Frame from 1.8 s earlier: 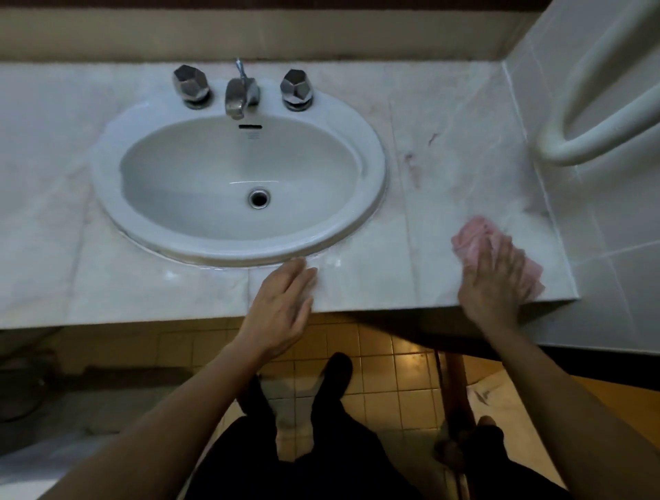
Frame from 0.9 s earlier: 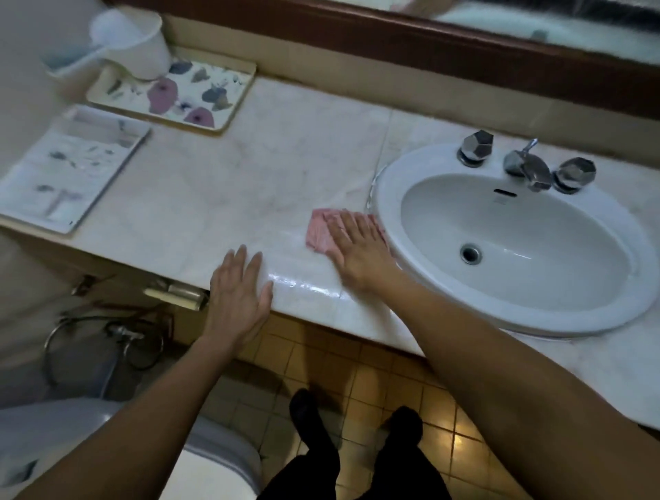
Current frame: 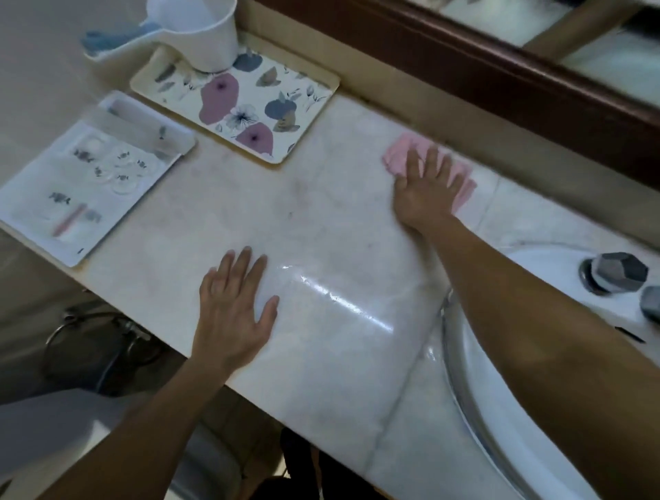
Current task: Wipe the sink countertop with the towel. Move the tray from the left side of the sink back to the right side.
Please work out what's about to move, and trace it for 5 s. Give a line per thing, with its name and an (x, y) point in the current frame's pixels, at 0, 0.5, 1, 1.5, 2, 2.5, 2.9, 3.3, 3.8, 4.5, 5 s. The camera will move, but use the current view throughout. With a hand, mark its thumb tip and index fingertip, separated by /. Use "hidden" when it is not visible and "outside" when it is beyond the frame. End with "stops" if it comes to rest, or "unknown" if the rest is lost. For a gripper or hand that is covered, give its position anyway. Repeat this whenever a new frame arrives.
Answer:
pink towel: (428, 170) (400, 145) (458, 199) (401, 227) (232, 266) (298, 241) (294, 251) stops
white tray with toiletries: (93, 177) (93, 177) (93, 177) (93, 177) (93, 177) (93, 177) (93, 177) (91, 179) (106, 194) (394, 251) outside
left hand: (270, 297)/(257, 259) (271, 296)/(257, 257) (272, 297)/(259, 258) (269, 297)/(258, 260) (151, 280)/(146, 248) (157, 282)/(153, 248) (42, 273)/(43, 267) (59, 258)/(61, 257) (29, 274)/(28, 263) (252, 249)/(266, 238) outside/(611, 499)
right hand: (403, 175)/(417, 153) (384, 151)/(386, 128) (440, 208)/(441, 184) (380, 248)/(392, 216) (217, 289)/(212, 253) (264, 250)/(285, 228) (182, 136)/(188, 140) (172, 120)/(170, 126) (209, 170)/(212, 165) (517, 375)/(514, 363) outside

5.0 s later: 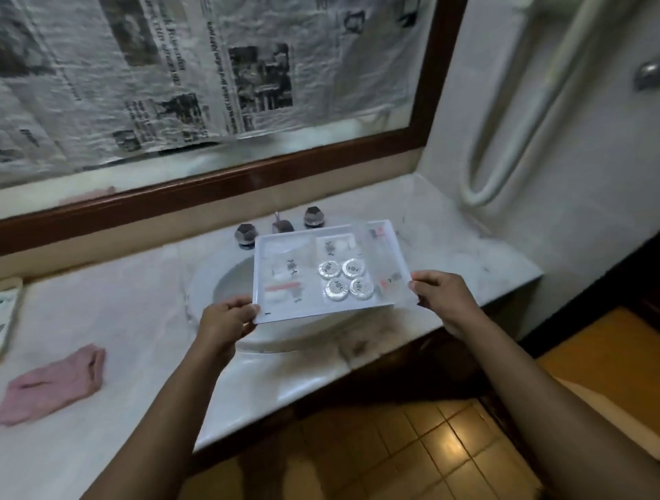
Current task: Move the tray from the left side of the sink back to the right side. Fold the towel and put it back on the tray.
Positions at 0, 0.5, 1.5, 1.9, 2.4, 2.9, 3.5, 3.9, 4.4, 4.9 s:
white tray with toiletries: (328, 270) (409, 235) (392, 190) (396, 187) (401, 185) (402, 187) (402, 187) hidden hidden hidden
left hand: (257, 312)/(257, 305) (346, 262)/(347, 258) (369, 211)/(361, 212) (368, 215)/(368, 202) (371, 208)/(362, 203) (355, 197)/(354, 199) (236, 306)/(237, 304) (69, 446)/(72, 440) outside outside
right hand: (412, 287)/(407, 282) (487, 258)/(476, 242) (430, 183)/(436, 196) (427, 208)/(432, 202) (421, 203)/(425, 197) (418, 199)/(413, 192) (334, 240)/(325, 235) (213, 314)/(197, 310) (97, 351)/(90, 350) (40, 353)/(50, 357)

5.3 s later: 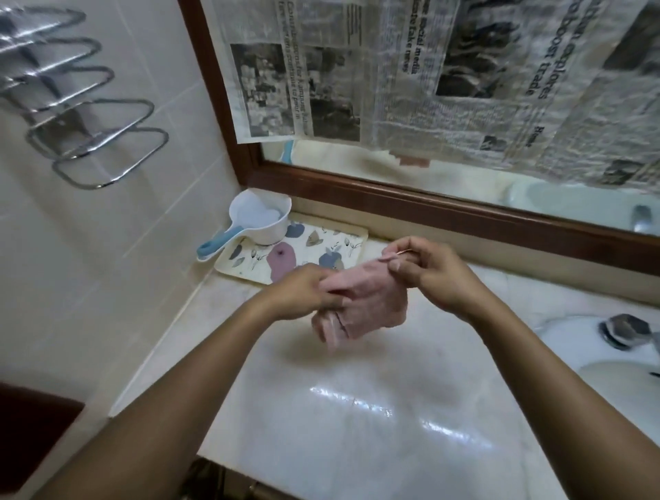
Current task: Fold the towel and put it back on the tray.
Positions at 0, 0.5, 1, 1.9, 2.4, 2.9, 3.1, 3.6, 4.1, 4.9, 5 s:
pink towel: (363, 300) (318, 218) (319, 285) (322, 245) (358, 253) (369, 248) (301, 269) (325, 236) (327, 236) (359, 254) (360, 258)
left hand: (350, 302)/(345, 302) (285, 221)/(293, 215) (281, 265)/(283, 265) (330, 208)/(342, 201) (307, 243)/(310, 242) (301, 222)/(310, 222) (312, 223)/(307, 234) (338, 139)/(346, 158) (331, 163)/(349, 145) (277, 214)/(278, 215) (279, 213)/(281, 215)
right hand: (392, 266)/(385, 262) (353, 223)/(343, 219) (352, 282)/(361, 284) (353, 237)/(339, 214) (415, 199)/(421, 216) (426, 211)/(440, 223) (456, 248)/(452, 248) (373, 288)/(364, 318) (372, 266)/(327, 285) (436, 220)/(451, 229) (444, 207)/(458, 209)

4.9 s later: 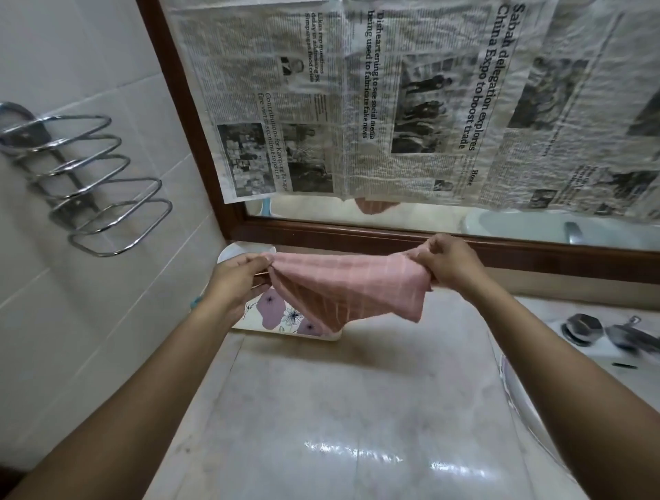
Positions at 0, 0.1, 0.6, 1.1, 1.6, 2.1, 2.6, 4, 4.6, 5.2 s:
pink towel: (348, 288) (349, 292) (343, 303) (339, 299) (346, 281) (353, 277) (353, 283) (338, 269) (346, 322) (310, 284)
left hand: (271, 261)/(272, 262) (272, 260)/(274, 261) (272, 264)/(272, 258) (271, 273)/(281, 261) (261, 244)/(264, 241) (348, 223)/(349, 232) (336, 240)/(338, 219) (305, 216)/(299, 220) (306, 331)/(318, 301) (278, 288)/(285, 284)
right hand: (408, 251)/(421, 257) (413, 240)/(424, 240) (405, 282)/(395, 260) (407, 281)/(395, 262) (427, 244)/(429, 246) (365, 226)/(360, 236) (367, 243)/(359, 249) (364, 249)/(361, 247) (367, 312)/(367, 301) (340, 295)/(333, 293)

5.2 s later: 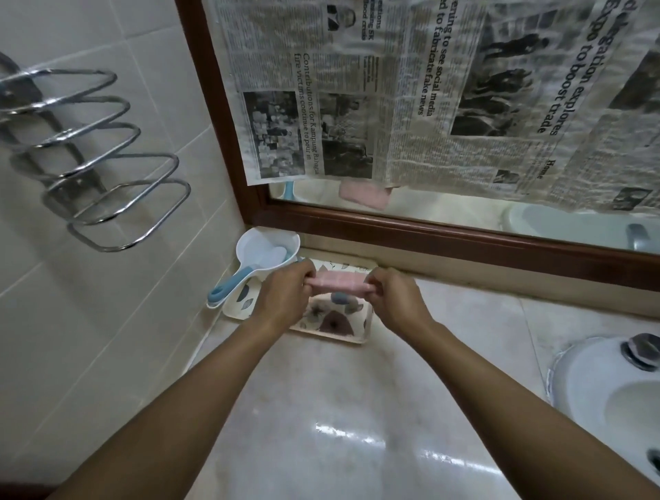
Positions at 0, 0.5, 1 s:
pink towel: (339, 282) (337, 317) (336, 315)
left hand: (305, 285)/(312, 281) (305, 326)/(310, 317) (301, 324)/(305, 312)
right hand: (373, 297)/(366, 294) (379, 349)/(361, 336) (379, 363)/(356, 333)

